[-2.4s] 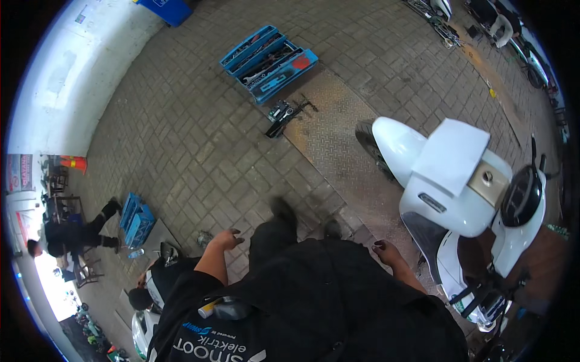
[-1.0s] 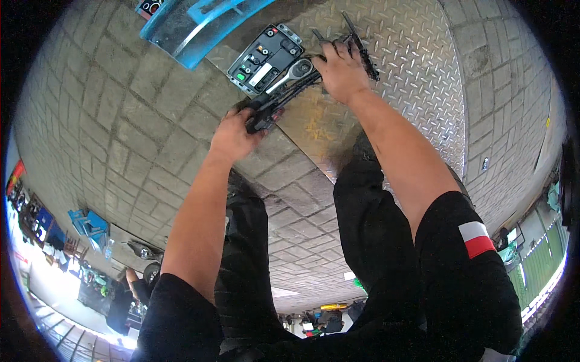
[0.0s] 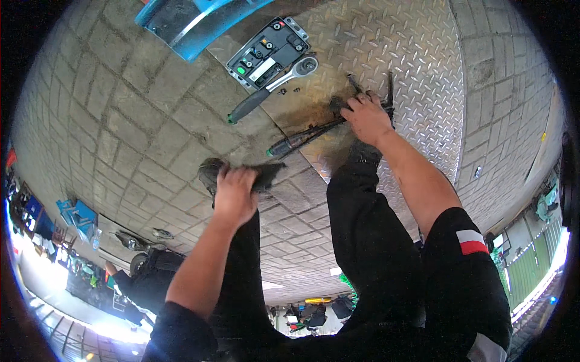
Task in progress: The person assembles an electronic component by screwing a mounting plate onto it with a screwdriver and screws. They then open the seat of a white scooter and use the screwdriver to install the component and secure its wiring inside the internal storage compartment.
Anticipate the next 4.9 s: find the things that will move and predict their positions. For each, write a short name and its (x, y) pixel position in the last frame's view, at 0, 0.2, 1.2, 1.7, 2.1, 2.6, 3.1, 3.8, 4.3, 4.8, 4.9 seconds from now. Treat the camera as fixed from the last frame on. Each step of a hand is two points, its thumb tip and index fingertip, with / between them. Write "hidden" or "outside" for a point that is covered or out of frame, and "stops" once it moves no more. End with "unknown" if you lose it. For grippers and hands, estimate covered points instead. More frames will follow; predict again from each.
black mounting plate: (263, 176) (291, 242) (281, 227) (280, 226) (281, 225) (285, 226) (285, 226) (284, 234) (285, 233) stops
ratchet wrench with grey-green handle: (272, 88) (272, 88) (282, 135) (286, 133) (286, 133) (286, 133) (286, 133) (286, 133) (289, 137) (287, 132) (287, 132)
long screwdriver with red-green handle: (306, 137) (306, 141) (306, 141) (306, 141) (306, 141) (306, 141) (306, 141) (306, 141) (306, 141) (308, 151) (318, 161)
black T-handle wrench: (343, 120) (358, 118) (358, 118) (358, 118) (358, 118) (358, 118) (358, 118) (358, 118) (358, 118) (381, 118) (382, 124)
black T-handle wrench: (328, 125) (343, 121) (343, 121) (343, 121) (343, 121) (343, 121) (343, 121) (343, 121) (343, 121) (343, 121) (324, 142)
small grey square piece: (336, 103) hidden hidden (302, 95) (284, 95) (334, 102) stops
left hand: (252, 194)/(254, 174) (274, 260)/(282, 236) (270, 233)/(272, 225) (271, 230)/(271, 226) (270, 230)/(271, 226) (271, 230)/(273, 225) (273, 229)/(273, 225) (279, 236)/(278, 227) (278, 235)/(280, 222) stops
right hand: (350, 122)/(343, 115) (313, 98)/(302, 84) (318, 124)/(316, 105) (300, 100)/(302, 89) (289, 96)/(290, 84) (268, 146)/(270, 131) (319, 102)/(314, 104) (333, 142)/(326, 119) (334, 145)/(335, 123) (351, 129)/(347, 122) (354, 133)/(350, 127)

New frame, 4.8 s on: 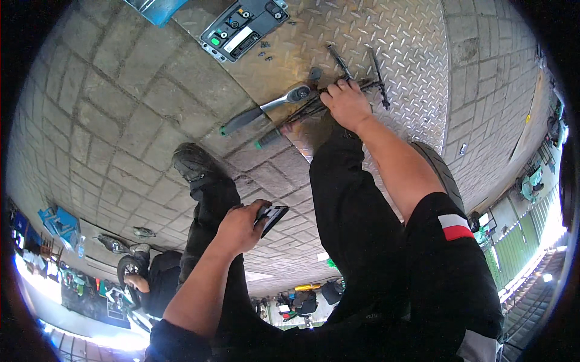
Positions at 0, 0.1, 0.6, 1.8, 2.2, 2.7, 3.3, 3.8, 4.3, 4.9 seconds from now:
long screwdriver with red-green handle: (288, 128) (299, 137) (308, 164) (316, 120) stops
black T-handle wrench: (367, 86) (369, 93) (354, 103) (342, 99) stops
right hand: (333, 104)/(328, 97) (336, 108)/(331, 102) (335, 133)/(327, 129) (283, 27)/outside (279, 49)/(266, 30) (269, 27)/(266, 30) (243, 19)/(241, 12) (267, 25)/(269, 30) (260, 26)/(249, 17) (250, 18)/outside

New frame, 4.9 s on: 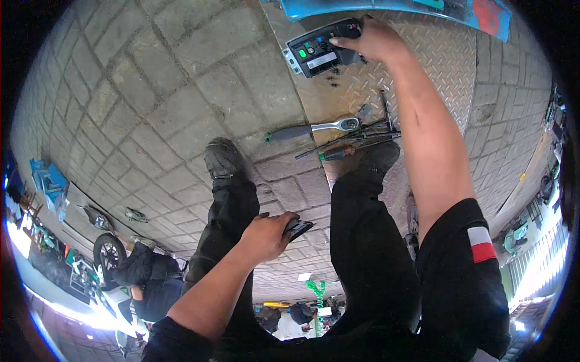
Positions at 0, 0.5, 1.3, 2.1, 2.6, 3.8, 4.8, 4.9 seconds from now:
grey and black controller unit: (323, 49) (322, 48) (356, 89) (318, 131) (311, 121) (299, 113) (288, 111) (277, 115)
black mounting plate: (297, 228) (295, 230) (307, 78) (295, 125) (288, 108) (267, 112) (277, 153) (267, 159)
long screwdriver with red-green handle: (352, 150) (352, 150) (352, 150) (352, 150) (352, 150) (352, 150) (334, 149) (331, 146)
left hand: (289, 234)/(294, 216) (288, 224)/(288, 194) (339, 128)/(314, 90) (304, 168)/(310, 142) (305, 148)/(291, 121) (302, 133)/(281, 123) (269, 123)/(255, 122) (261, 128)/(249, 127)
right hand: (332, 43)/(360, 29) (335, 40)/(353, 24) (373, 79)/(377, 55) (332, 99)/(295, 97) (333, 105)/(310, 118) (321, 138)/(313, 123) (338, 139)/(340, 144) (341, 138)/(344, 145)

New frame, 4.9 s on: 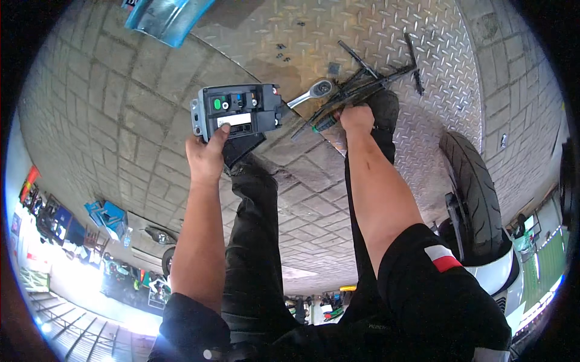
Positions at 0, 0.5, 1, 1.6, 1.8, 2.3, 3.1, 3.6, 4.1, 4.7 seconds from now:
grey and black controller unit: (237, 110) (226, 131) (223, 143) (230, 143) (225, 143) (234, 142) (244, 48) (221, 42) (236, 45) (225, 65)
black mounting plate: (242, 148) (226, 170) (220, 181) (223, 178) (223, 178) (222, 177) (214, 50) (199, 44) (207, 48) (227, 101)
long screwdriver with red-green handle: (334, 117) (352, 181) (346, 183) (330, 176) (326, 183) (330, 189) (387, 137) (386, 130) (382, 128) (382, 128)
left hand: (223, 126)/(221, 127) (211, 145)/(208, 146) (213, 160)/(206, 150) (222, 163)/(210, 147) (219, 163)/(206, 145) (223, 160)/(215, 143) (232, 83)/(223, 75) (219, 70)/(202, 54) (226, 77)/(220, 62) (221, 80)/(203, 71)
right hand: (340, 106)/(349, 111) (350, 184)/(361, 182) (367, 199)/(379, 193) (365, 195)/(375, 191) (348, 200)/(355, 194) (348, 206)/(358, 201) (382, 152)/(388, 166) (379, 141)/(385, 157) stops

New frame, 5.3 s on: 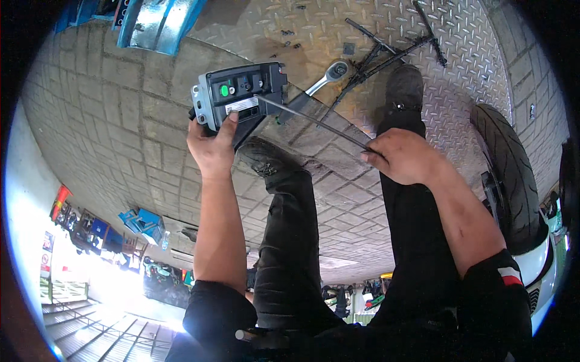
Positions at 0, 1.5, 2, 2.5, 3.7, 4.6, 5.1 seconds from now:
grey and black controller unit: (240, 93) (254, 98) (260, 94) (261, 96) (264, 104) (266, 99) (265, 97)
black mounting plate: (246, 129) (205, 109) (214, 105) (218, 101) (223, 117) (227, 118) (236, 100)
long screwdriver with red-green handle: (349, 138) (351, 58) stops
left hand: (230, 114)/(218, 109) (247, 119)/(230, 109) (260, 113)/(242, 103) (267, 121)/(247, 106) (276, 126)/(247, 114) (276, 118)/(253, 112) (272, 125)/(249, 110)
right hand: (366, 156)/(376, 154) (286, 102)/(293, 82) (288, 96)/(291, 84) (292, 98)/(294, 87) (291, 101)/(293, 92) (292, 95)/(293, 88) (292, 86)/(297, 84)

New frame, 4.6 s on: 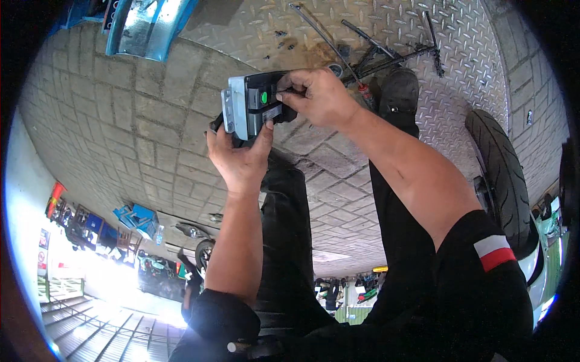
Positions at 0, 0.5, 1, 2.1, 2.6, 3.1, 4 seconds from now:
grey and black controller unit: (256, 103) (256, 101) (227, 61) (210, 114) (212, 113) (207, 129) (214, 148)
black mounting plate: (217, 123) (226, 104) (205, 84) (138, 151) (149, 149) (195, 156) (227, 169)
left hand: (267, 122)/(243, 116) (263, 129)/(239, 114) (226, 114)/(222, 110) (141, 157)/(135, 157) (149, 152)/(146, 154) (182, 144)/(181, 154) (197, 142)/(215, 154)
right hand: (283, 99)/(284, 92) (284, 91)/(289, 88) (237, 80)/(249, 89) (228, 121)/(239, 109) (229, 123)/(241, 112) (230, 137)/(231, 114) (208, 144)/(215, 122)

